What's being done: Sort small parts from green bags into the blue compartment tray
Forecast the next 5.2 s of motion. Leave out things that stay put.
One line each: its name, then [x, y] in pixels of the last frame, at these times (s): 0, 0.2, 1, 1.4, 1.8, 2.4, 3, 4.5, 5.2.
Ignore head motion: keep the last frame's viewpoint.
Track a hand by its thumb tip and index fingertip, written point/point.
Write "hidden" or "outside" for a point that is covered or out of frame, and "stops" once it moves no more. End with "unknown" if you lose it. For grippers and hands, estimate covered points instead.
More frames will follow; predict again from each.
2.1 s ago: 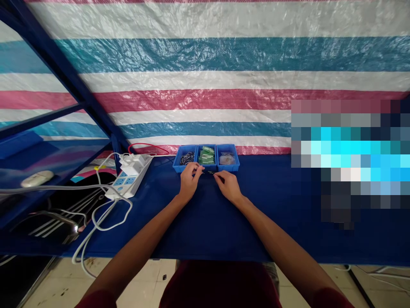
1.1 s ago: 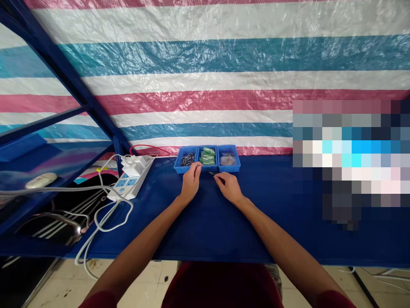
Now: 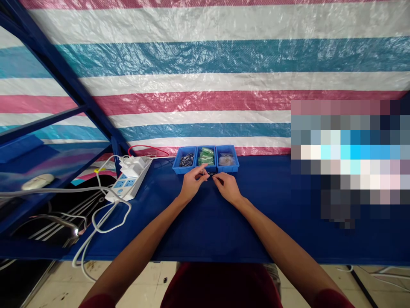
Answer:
left hand: [209, 175]/[209, 165] [205, 172]/[211, 172] [183, 161]/[189, 155] [194, 165]/[198, 161] [207, 176]/[209, 173] [207, 177]/[206, 177] [207, 174]/[206, 175] [206, 172]/[209, 169] [212, 176]/[210, 168]

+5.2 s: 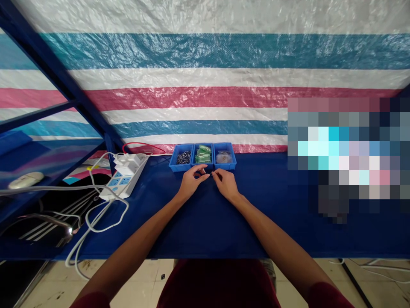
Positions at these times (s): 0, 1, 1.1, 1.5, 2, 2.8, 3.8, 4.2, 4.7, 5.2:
left hand: [209, 174]/[207, 166] [206, 172]/[208, 174] [206, 172]/[207, 169] [208, 173]/[208, 168] [205, 171]/[208, 173] [200, 169]/[203, 168] [207, 172]/[210, 165] [201, 167]/[205, 171] [203, 168]/[206, 173] [208, 174]/[209, 172]

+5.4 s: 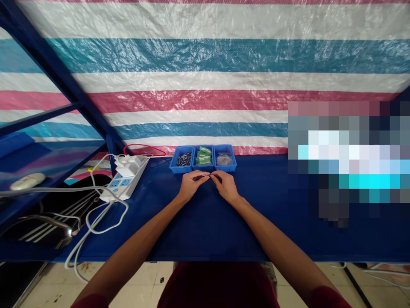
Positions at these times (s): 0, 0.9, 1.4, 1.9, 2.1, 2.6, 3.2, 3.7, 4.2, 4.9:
left hand: [209, 177]/[210, 174] [198, 165]/[198, 164] [206, 177]/[205, 178] [204, 180]/[203, 181] [205, 182]/[203, 180] [205, 177]/[205, 178] [208, 174]/[209, 175] [212, 179]/[212, 178] [212, 179]/[215, 177] [208, 174]/[209, 173]
right hand: [212, 175]/[209, 177] [213, 175]/[212, 180] [214, 174]/[214, 180] [217, 174]/[214, 177] [216, 175]/[213, 177] [216, 176]/[213, 178] [212, 175]/[210, 176] [214, 175]/[209, 172] [215, 176]/[209, 174] [208, 176]/[213, 185]

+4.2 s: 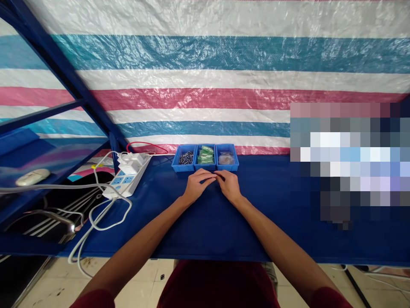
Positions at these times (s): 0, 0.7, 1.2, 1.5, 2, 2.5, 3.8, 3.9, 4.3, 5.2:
left hand: [215, 178]/[217, 176] [210, 173]/[211, 172] [207, 171]/[209, 171] [208, 176]/[209, 173] [210, 174]/[209, 173] [204, 175]/[207, 177] [214, 179]/[217, 177] stops
right hand: [217, 175]/[211, 173] [210, 175]/[215, 184] [217, 171]/[218, 179] [219, 176]/[216, 176] [219, 176]/[216, 178] [217, 177]/[213, 172] [215, 175]/[211, 176] [215, 175]/[211, 177] [214, 176]/[211, 178] [216, 173]/[212, 173]

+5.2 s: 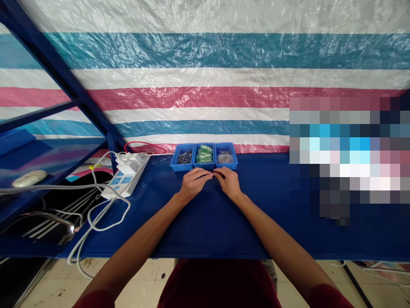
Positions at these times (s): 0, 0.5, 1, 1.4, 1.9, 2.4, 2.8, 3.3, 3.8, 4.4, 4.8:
left hand: [210, 178]/[214, 178] [206, 170]/[208, 170] [212, 177]/[212, 176] [208, 172]/[206, 182] [209, 173]/[209, 172] [208, 172]/[209, 172] [207, 172]/[206, 176] [207, 170]/[202, 175] [207, 170]/[208, 166] [206, 169]/[208, 166] [208, 171]/[206, 173]

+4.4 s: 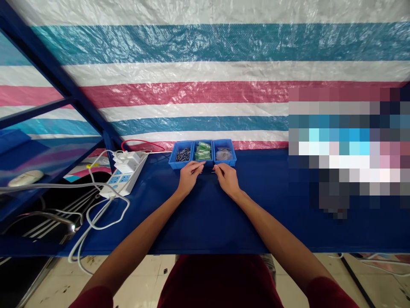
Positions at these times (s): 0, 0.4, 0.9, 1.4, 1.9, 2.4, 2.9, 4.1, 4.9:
left hand: [204, 166]/[206, 163] [206, 168]/[204, 170] [206, 168]/[205, 164] [201, 165]/[200, 172] [192, 158]/[193, 158] [208, 173]/[208, 173] [207, 171]/[208, 171] [190, 159]/[192, 162] [189, 159]/[190, 163]
right hand: [215, 166]/[212, 172] [214, 168]/[210, 168] [210, 171]/[207, 172] [214, 168]/[210, 169] [219, 171]/[216, 170] [219, 173]/[218, 174] [215, 171]/[212, 171] [224, 167]/[223, 158] [224, 166]/[224, 159]

